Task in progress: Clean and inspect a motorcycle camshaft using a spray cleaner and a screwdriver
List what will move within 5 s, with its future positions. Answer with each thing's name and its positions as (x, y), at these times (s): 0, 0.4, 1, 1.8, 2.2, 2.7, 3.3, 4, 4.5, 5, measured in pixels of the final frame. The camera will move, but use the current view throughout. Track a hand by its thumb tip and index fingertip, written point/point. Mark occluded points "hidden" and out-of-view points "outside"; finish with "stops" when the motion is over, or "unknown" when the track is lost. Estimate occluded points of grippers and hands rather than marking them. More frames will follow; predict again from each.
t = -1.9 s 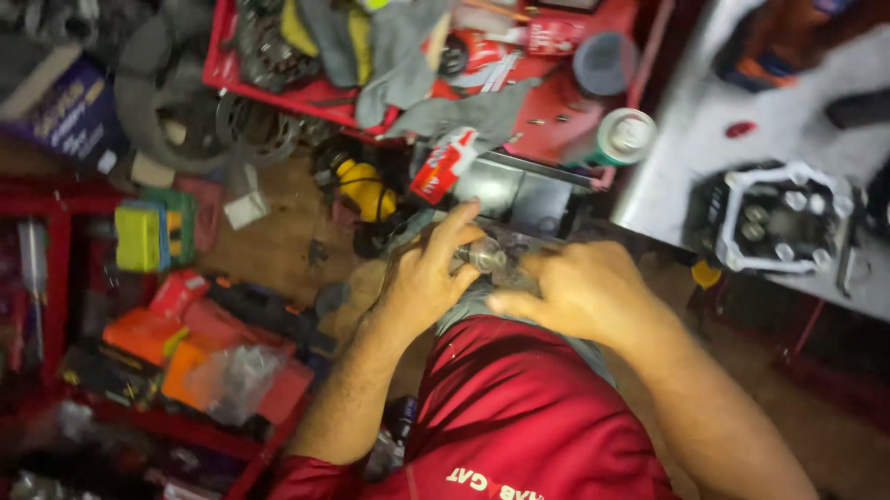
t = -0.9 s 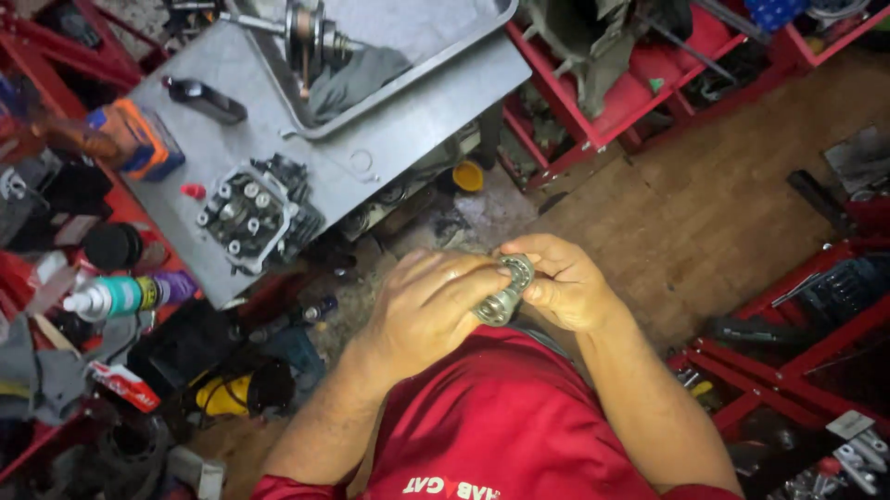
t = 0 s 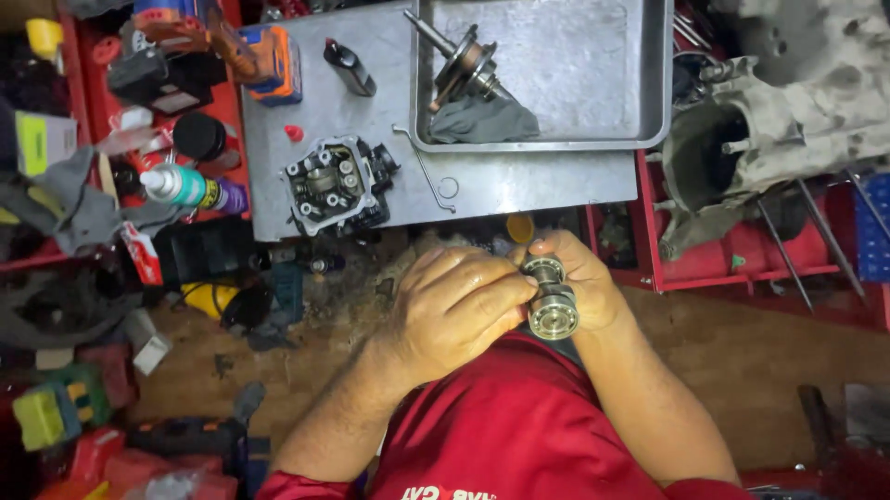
metal camshaft with bearings: (549, 296) (582, 285) (561, 282) (546, 301) (541, 304) (532, 310) (530, 312) (478, 280) (491, 293) (496, 306)
left hand: (523, 304)/(531, 284) (571, 296)/(573, 276) (559, 295)/(568, 261) (545, 317)/(568, 295) (542, 319)/(551, 300) (532, 326)/(539, 310) (528, 328)/(536, 312) (484, 296)/(466, 259) (493, 301)/(481, 270) (499, 311)/(493, 282)
right hand: (547, 289)/(543, 249) (582, 276)/(560, 239) (577, 265)/(532, 240) (574, 246)/(530, 283) (562, 234)/(515, 281) (550, 239)/(502, 283) (546, 239)/(498, 284) (523, 259)/(508, 275) (503, 256)/(475, 266) (504, 266)/(473, 266)

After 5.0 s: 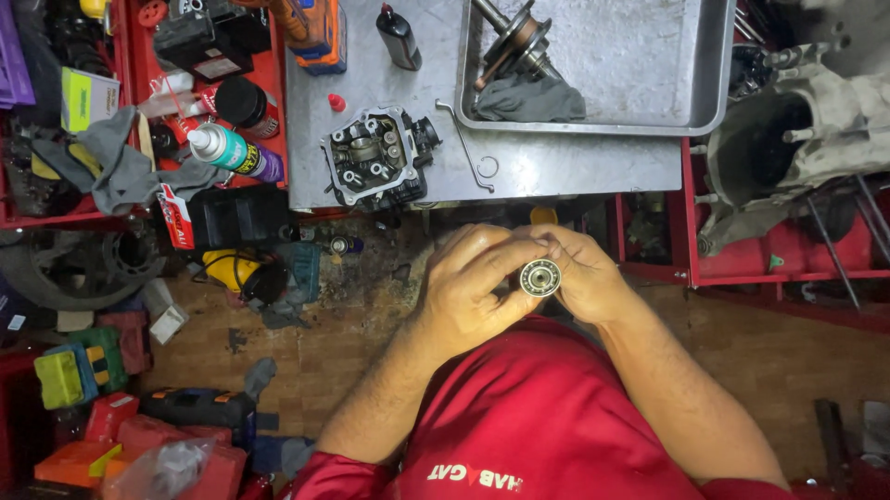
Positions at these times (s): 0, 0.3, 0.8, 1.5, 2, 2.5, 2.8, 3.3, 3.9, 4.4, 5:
metal camshaft with bearings: (540, 276) (541, 282) (548, 288) (548, 298) (543, 290) (542, 285) (542, 284) (542, 280) (541, 274) stops
left hand: (546, 278)/(545, 246) (547, 284)/(549, 256) (550, 304)/(556, 263) (556, 303)/(561, 277) (550, 295)/(549, 269) (549, 292)/(541, 266) (545, 290)/(539, 266) (546, 289)/(539, 267) (545, 288)/(538, 266) (546, 285)/(543, 262) (544, 282)/(544, 258)
right hand: (547, 239)/(513, 239) (549, 243)/(511, 239) (538, 233)/(529, 271) (529, 246)/(537, 281) (526, 243)/(532, 277) (524, 239)/(532, 274) (527, 235)/(532, 271) (529, 227)/(533, 267) stops

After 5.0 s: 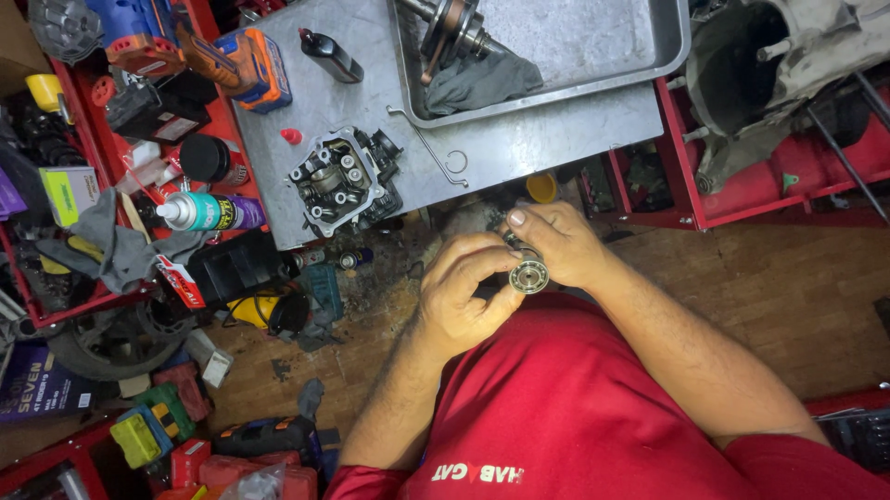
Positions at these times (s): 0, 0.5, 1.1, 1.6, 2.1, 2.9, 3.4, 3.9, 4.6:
metal camshaft with bearings: (523, 262) (522, 254) (412, 268) (333, 338) (372, 406) (360, 370) (364, 360) stops
left hand: (525, 277)/(517, 254) (521, 266)/(512, 239) (426, 276)/(428, 248) (354, 336)/(316, 316) (385, 399)/(353, 398) (370, 371)/(354, 366) (375, 359)/(357, 356) stops
right hand: (506, 210)/(517, 250) (522, 200)/(528, 235) (401, 273)/(414, 261) unknown

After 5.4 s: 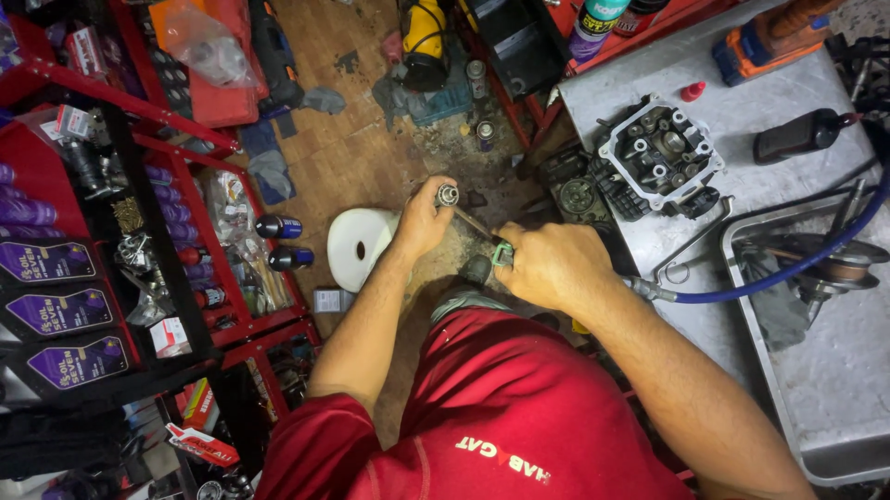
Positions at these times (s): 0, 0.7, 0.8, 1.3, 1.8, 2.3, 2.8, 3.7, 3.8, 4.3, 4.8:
metal camshaft with bearings: (446, 196) (453, 199) (454, 198) (448, 198) (451, 195) (453, 198) (458, 197) (453, 193) (451, 197) (501, 242) (510, 277)
green air blow gun with blue hose: (503, 254) (506, 258) (507, 254) (515, 242) (515, 253) (524, 242) (520, 248) (542, 256) (555, 268) (611, 318) (615, 327)
left hand: (448, 206)/(453, 183) (453, 207)/(459, 184) (453, 206)/(459, 184) (446, 206)/(455, 185) (451, 203)/(457, 183) (454, 205)/(461, 186) (458, 204)/(466, 185) (461, 201)/(465, 183) (463, 205)/(466, 186) (520, 269)/(507, 228) (536, 299)/(496, 228)
right hand: (502, 265)/(503, 234) (498, 266)/(504, 234) (503, 261)/(507, 229) (505, 249)/(512, 225) (510, 261)/(513, 236) (511, 250)/(519, 226) (510, 255)/(515, 230) (530, 267)/(536, 241) (545, 283)/(552, 254) (607, 336)/(605, 287) (607, 349)/(612, 294)

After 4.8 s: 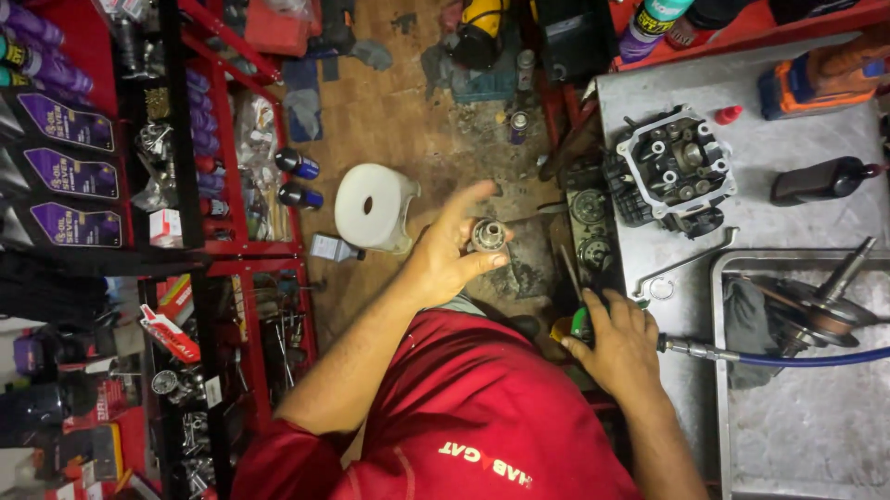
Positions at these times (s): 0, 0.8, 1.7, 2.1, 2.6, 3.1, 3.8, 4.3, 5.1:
metal camshaft with bearings: (488, 236) (383, 69) outside (442, 2) outside (430, 27) (431, 33) (429, 51) (420, 51)
teal and purple spray can: (654, 22) (654, 22) (578, 5) (472, 3) (457, 4) (442, 8) (440, 13) stops
left hand: (506, 262)/(487, 185) (397, 82)/(390, 57) outside outside outside/(445, 14) outside/(440, 6) (439, 10)/(443, 11) (449, 37)/(440, 30) (418, 13)/(424, 34)
right hand: (568, 343)/(588, 292) (611, 89)/(672, 65) (551, 61)/outside (462, 48)/outside (438, 45)/outside (418, 46)/outside (419, 52)/outside (413, 53)/outside (421, 53)/outside

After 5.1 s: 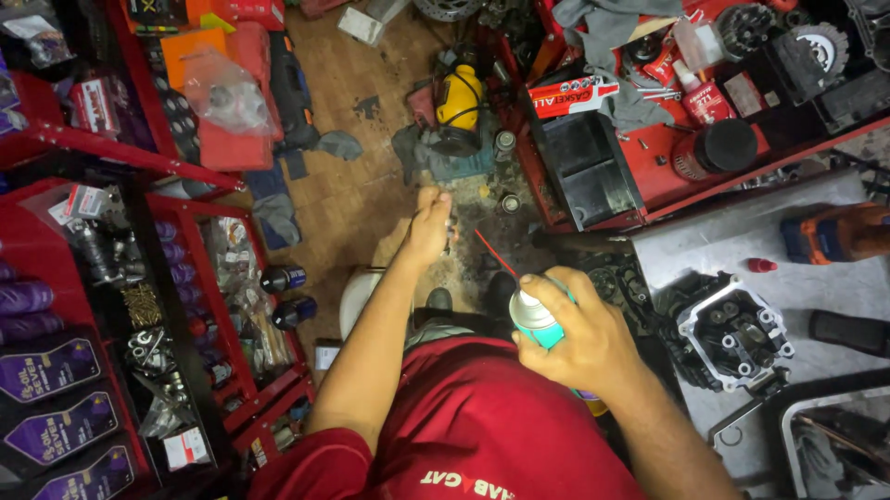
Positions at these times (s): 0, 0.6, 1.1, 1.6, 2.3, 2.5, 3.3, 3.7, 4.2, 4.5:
metal camshaft with bearings: (451, 229) (449, 220) (458, 213) (464, 210) (466, 213) (466, 211) (458, 205) (440, 200) (435, 192) (446, 201)
teal and purple spray can: (542, 315) (538, 304) (540, 312) (537, 309) (526, 302) (524, 303) (525, 307) (516, 304) (507, 299) (504, 307)
left hand: (444, 195)/(450, 209) (467, 221)/(458, 195) (469, 231)/(471, 194) (471, 227)/(452, 201) (468, 226)/(475, 193) (467, 225)/(466, 193) (470, 216)/(460, 182) (445, 190)/(437, 190) (436, 181)/(431, 184) (450, 183)/(452, 183)
right hand: (515, 331)/(522, 285) (515, 324)/(519, 276) (518, 329)/(521, 283) (510, 325)/(518, 280) (500, 318)/(507, 275) (502, 320)/(505, 276) (503, 324)/(507, 278) (497, 326)/(497, 278) (493, 318)/(490, 278) (491, 327)/(489, 285)

